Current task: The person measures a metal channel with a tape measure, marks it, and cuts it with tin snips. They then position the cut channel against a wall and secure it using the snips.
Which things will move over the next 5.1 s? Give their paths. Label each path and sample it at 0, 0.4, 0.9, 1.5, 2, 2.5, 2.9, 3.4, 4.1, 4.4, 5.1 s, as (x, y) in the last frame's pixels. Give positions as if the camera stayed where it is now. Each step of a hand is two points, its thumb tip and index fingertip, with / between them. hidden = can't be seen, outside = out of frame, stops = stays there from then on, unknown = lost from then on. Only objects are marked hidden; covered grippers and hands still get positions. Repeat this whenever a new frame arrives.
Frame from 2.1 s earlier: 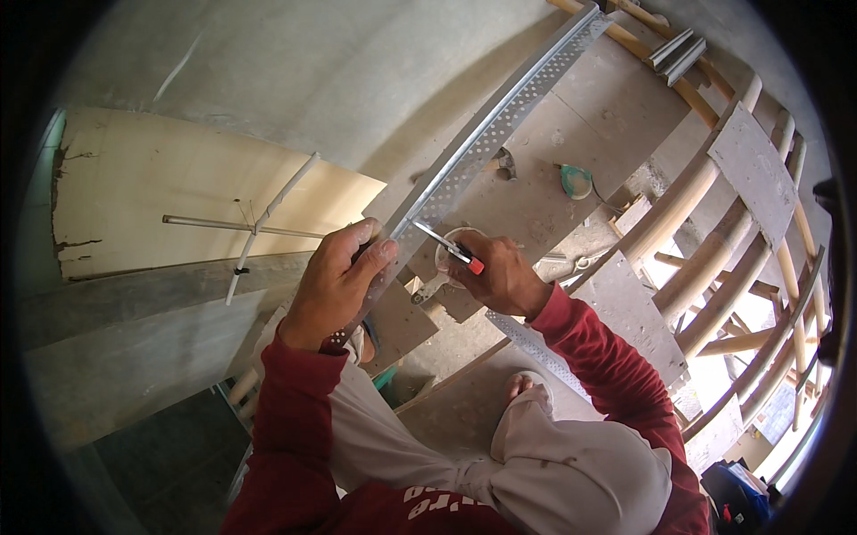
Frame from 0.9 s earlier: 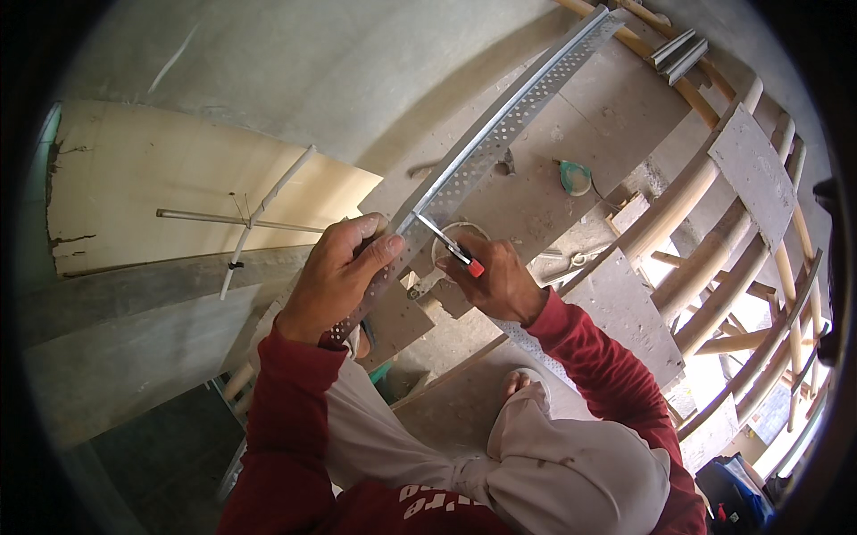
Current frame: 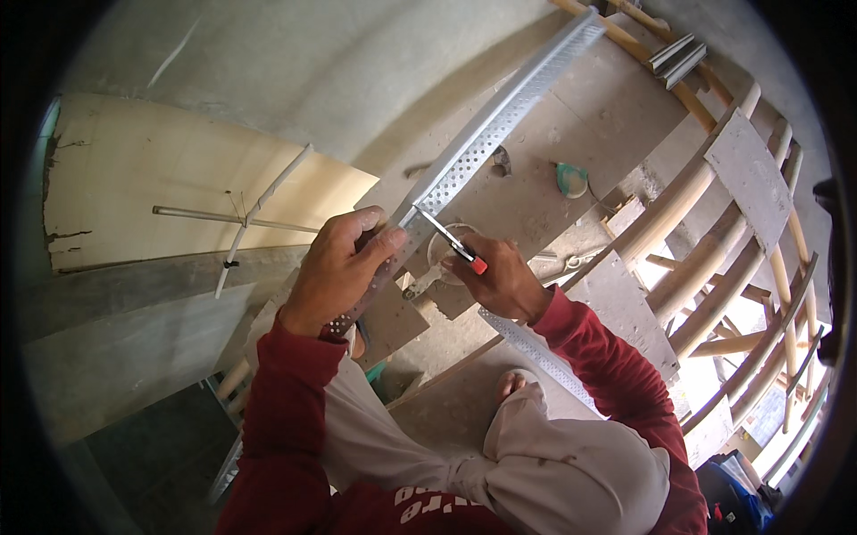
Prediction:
red and black tin snips: (462, 250) (470, 251) (470, 227) (469, 225) (470, 229) (484, 194) (535, 188) (579, 160) (609, 153) (628, 143) (690, 115)
long perforated metal channel: (435, 191) (442, 214) (426, 205) (426, 217) (310, 290) (315, 277) (333, 283) (356, 269) (381, 276) (378, 274) (380, 229)
left hand: (403, 231)/(377, 254) (416, 234)/(378, 251) (427, 211)/(395, 221) (439, 209)/(424, 219) (443, 217)/(435, 226) (441, 197)/(432, 197) (501, 196)/(493, 192) (540, 171)/(525, 161) (374, 298)/(341, 268) (358, 300)/(342, 281) (363, 252)/(356, 243)
right hand: (449, 266)/(470, 269) (457, 271)/(473, 270) (459, 246)/(471, 253) (463, 238)/(475, 248) (463, 241)/(475, 254) (464, 206)/(463, 209) (514, 189)/(513, 180) (561, 162)/(558, 153) (594, 147)/(590, 145) (615, 135)/(610, 133) (680, 101)/(673, 99)

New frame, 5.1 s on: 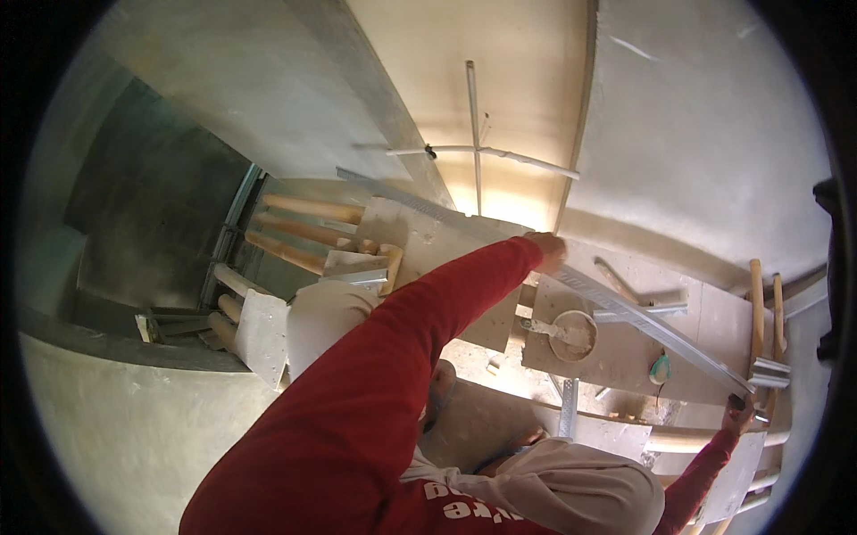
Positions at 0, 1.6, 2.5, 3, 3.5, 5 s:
red and black tin snips: (745, 407) (793, 271) (755, 236) (774, 313) (747, 331) (747, 338)
long perforated metal channel: (562, 272) (564, 169) (397, 321) (450, 305) stops
left hand: (555, 275)/(555, 265) (408, 198)/(393, 207) (359, 349)/(349, 324) (413, 317)/(388, 296) stops
right hand: (749, 395)/(747, 390) (798, 244)/(784, 247) (746, 221)/(745, 221) (765, 292)/(764, 288) (737, 314)/(741, 305) (738, 322)/(749, 319)

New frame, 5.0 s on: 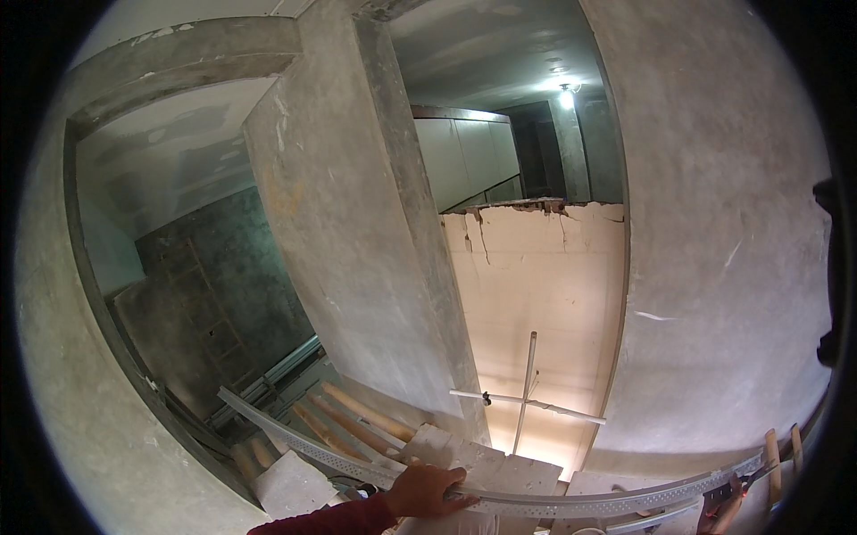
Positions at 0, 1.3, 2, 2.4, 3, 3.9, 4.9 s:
red and black tin snips: (741, 486) (741, 485) (743, 482) (742, 481) (744, 479) outside outside
long perforated metal channel: (493, 503) (491, 503) (490, 502) (488, 502) (494, 477) (560, 487) (578, 512)
left hand: (477, 501)/(454, 485) (477, 501)/(453, 487) (477, 500)/(451, 489) (477, 500)/(453, 487) (490, 476)/(465, 466) (549, 483)/(539, 478) (579, 513)/(587, 507)
right hand: (730, 479)/(742, 472) (730, 480)/(746, 471) (730, 480)/(742, 473) (731, 477)/(741, 472) (739, 470)/(739, 470) outside outside

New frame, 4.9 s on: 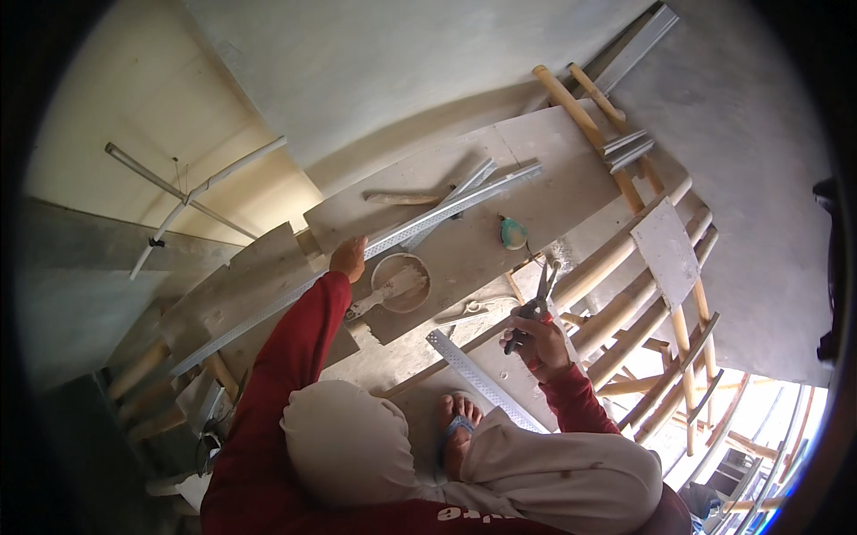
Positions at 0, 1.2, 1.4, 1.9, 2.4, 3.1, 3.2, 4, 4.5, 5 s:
red and black tin snips: (534, 308) (110, 499) hidden hidden hidden hidden hidden hidden hidden hidden
long perforated metal channel: (359, 254) (276, 290) stops

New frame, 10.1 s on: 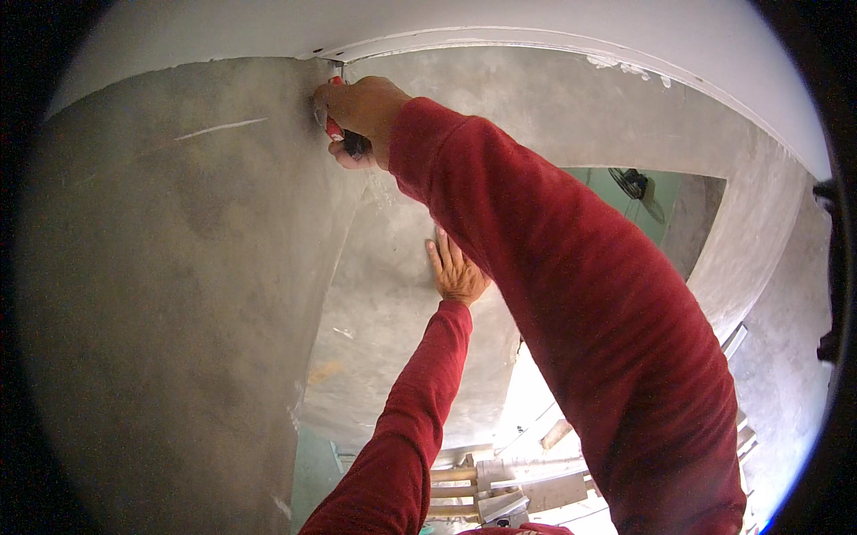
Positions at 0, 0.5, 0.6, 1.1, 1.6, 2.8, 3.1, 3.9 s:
red and black tin snips: (337, 114) (348, 119) (354, 123) (351, 126) (354, 114) (437, 207) (402, 165) (366, 124)
right hand: (325, 143)/(322, 118) (327, 115)/(339, 128) (322, 111)/(342, 136) (321, 110)/(346, 136) (328, 93)/(346, 118) (435, 210)/(433, 232) (386, 157)/(391, 182) (334, 108)/(352, 131)

